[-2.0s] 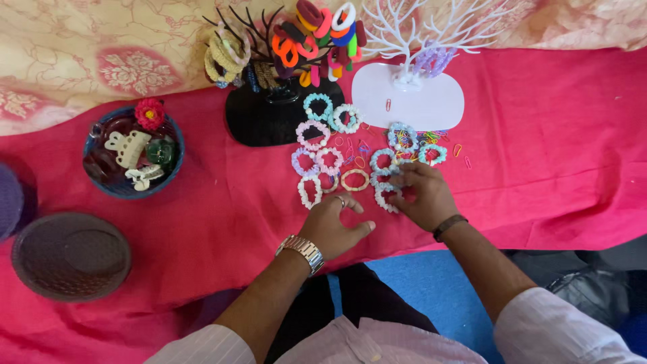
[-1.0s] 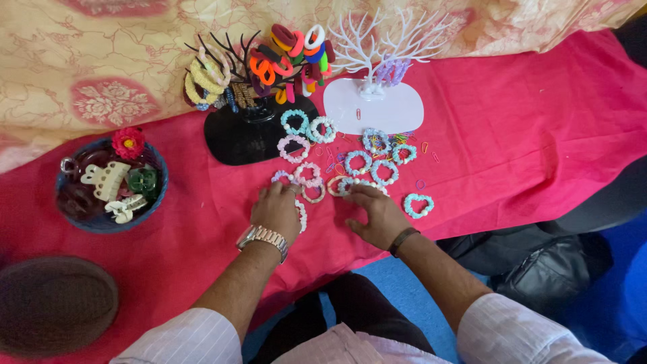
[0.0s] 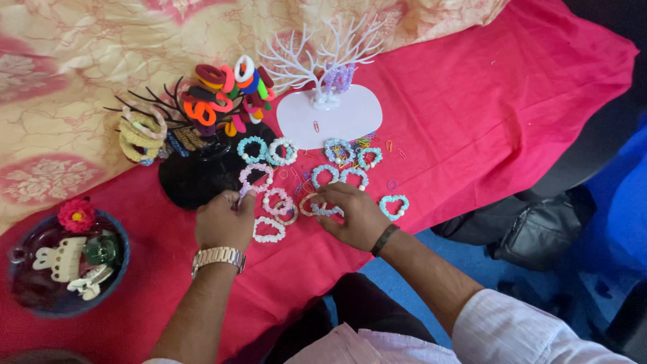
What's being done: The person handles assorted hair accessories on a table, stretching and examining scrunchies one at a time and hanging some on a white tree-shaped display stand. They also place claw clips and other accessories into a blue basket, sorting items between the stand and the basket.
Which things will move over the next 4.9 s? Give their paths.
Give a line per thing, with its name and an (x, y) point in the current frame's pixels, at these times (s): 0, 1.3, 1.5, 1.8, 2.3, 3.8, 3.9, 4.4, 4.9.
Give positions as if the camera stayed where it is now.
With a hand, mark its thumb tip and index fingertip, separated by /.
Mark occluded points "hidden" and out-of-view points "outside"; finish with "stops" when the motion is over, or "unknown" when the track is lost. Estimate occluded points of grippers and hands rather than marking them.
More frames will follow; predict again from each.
lavender scrunchie: (243, 196) (277, 177) (291, 171) (318, 166) (333, 147) (325, 110) (316, 114) stops
light blue scrunchie: (326, 206) (286, 246) (286, 246) (286, 246) (286, 246) (286, 246) (286, 246) (286, 246) (299, 236)
white scrunchie: (268, 230) (268, 230) (268, 230) (268, 230) (268, 230) hidden hidden (241, 253) (247, 245)
left hand: (253, 193)/(242, 202) (294, 174)/(291, 166) (294, 158)/(284, 150) (305, 133)/(294, 133) (302, 129)/(301, 136) (232, 204)/(231, 206) (230, 210)/(227, 211) (250, 255)/(236, 245) (249, 255)/(242, 243)
right hand: (320, 221)/(313, 202) (304, 149)/(303, 154) (307, 173)/(310, 167) (315, 183)/(309, 157) (330, 161)/(329, 149) (349, 100)/(358, 90) (354, 104)/(364, 96) (305, 192)/(305, 189) (299, 242)/(298, 234)

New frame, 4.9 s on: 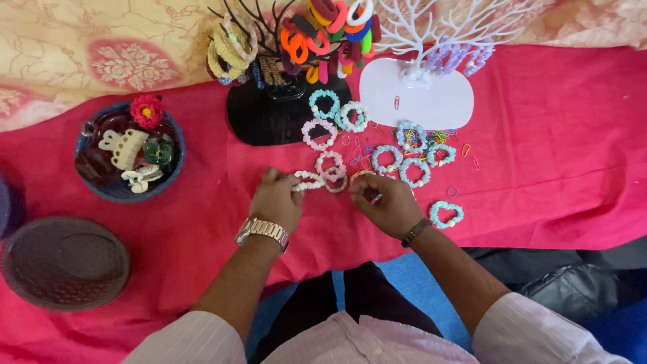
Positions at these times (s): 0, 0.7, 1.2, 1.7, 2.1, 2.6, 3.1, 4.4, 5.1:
light blue scrunchie: (371, 186) (381, 183) (371, 177) (413, 145) (447, 117) (505, 71) (482, 52) (471, 53) (454, 56)
white scrunchie: (306, 181) (325, 162) (318, 158) (269, 188) stops
left hand: (301, 192)/(297, 179) (334, 188)/(330, 182) (354, 180)/(348, 164) (385, 141)/(377, 136) (392, 131)/(374, 124) (404, 71)/(387, 54) (412, 73)/(403, 47) (433, 104)/(420, 84) (434, 95)/(407, 74)
right hand: (353, 198)/(355, 191) (393, 193)/(406, 171) (385, 179)/(389, 171) (397, 160)/(398, 146) (436, 125)/(432, 126) (496, 68)/(494, 72) (467, 54)/(473, 40) (450, 70)/(454, 62) (424, 91)/(426, 77)

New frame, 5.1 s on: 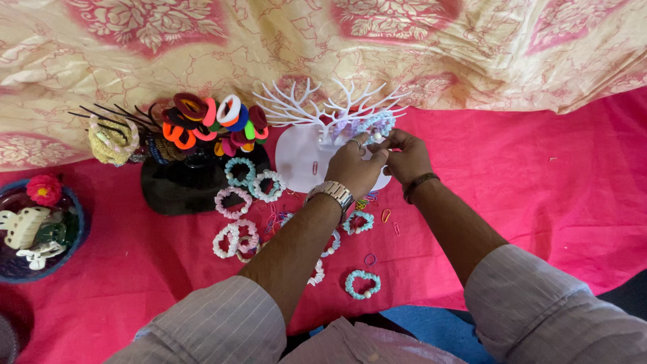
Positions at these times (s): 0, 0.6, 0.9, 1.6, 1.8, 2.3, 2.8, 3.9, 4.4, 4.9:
lavender scrunchie: hidden hidden (426, 116) (401, 154) (396, 146) (386, 149) (405, 144) (411, 118) (405, 124) (383, 123)
light blue scrunchie: (376, 126) (388, 118) (389, 112) (393, 103) (389, 109) (376, 116) stops
left hand: (384, 152)/(362, 135) (382, 147)/(365, 125) (380, 150)/(364, 128) (395, 145)/(374, 129) (383, 145)/(360, 127) (380, 160)/(371, 137) (375, 167)/(370, 149) (381, 124)/(366, 83) (382, 128)/(364, 76) (371, 122)/(364, 87)
right hand: (378, 148)/(379, 137) (387, 137)/(389, 135) (418, 126)/(424, 130) (389, 120)/(387, 127) (397, 118)/(392, 118) (383, 122)/(382, 124) (420, 133)/(411, 127) (420, 124)/(426, 118) (407, 134)/(414, 123) (384, 144)/(390, 131)

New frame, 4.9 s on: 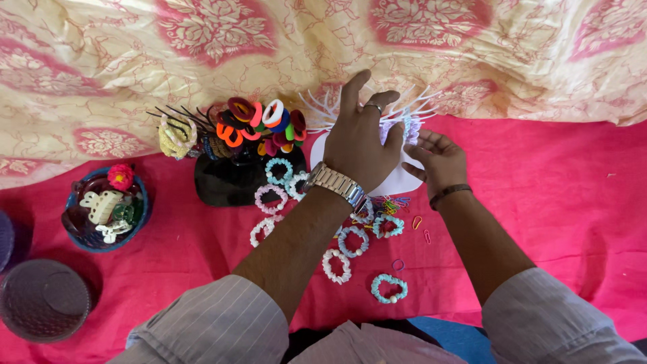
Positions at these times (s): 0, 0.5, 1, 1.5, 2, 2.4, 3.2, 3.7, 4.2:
lavender scrunchie: (412, 128) (437, 116) stops
white scrunchie: (263, 233) (263, 233) (263, 233) (263, 233) (313, 210) (338, 199) (336, 195) (379, 185) (378, 189)
left hand: (399, 130)/(392, 93) (353, 188)/(352, 181) (345, 224)/(343, 214) (334, 201)/(342, 196) (347, 204)/(354, 193) (316, 204)/(323, 189) (322, 189)/(322, 181) (372, 196)/(368, 183) (378, 194)/(375, 182)
right hand: (412, 150)/(419, 137) (431, 152)/(439, 146) (391, 223)/(396, 216) (388, 229)/(390, 221) (373, 231)/(379, 202) (392, 220)/(398, 195) (360, 215)/(367, 191) (383, 197)/(378, 193) (388, 187)/(386, 181)

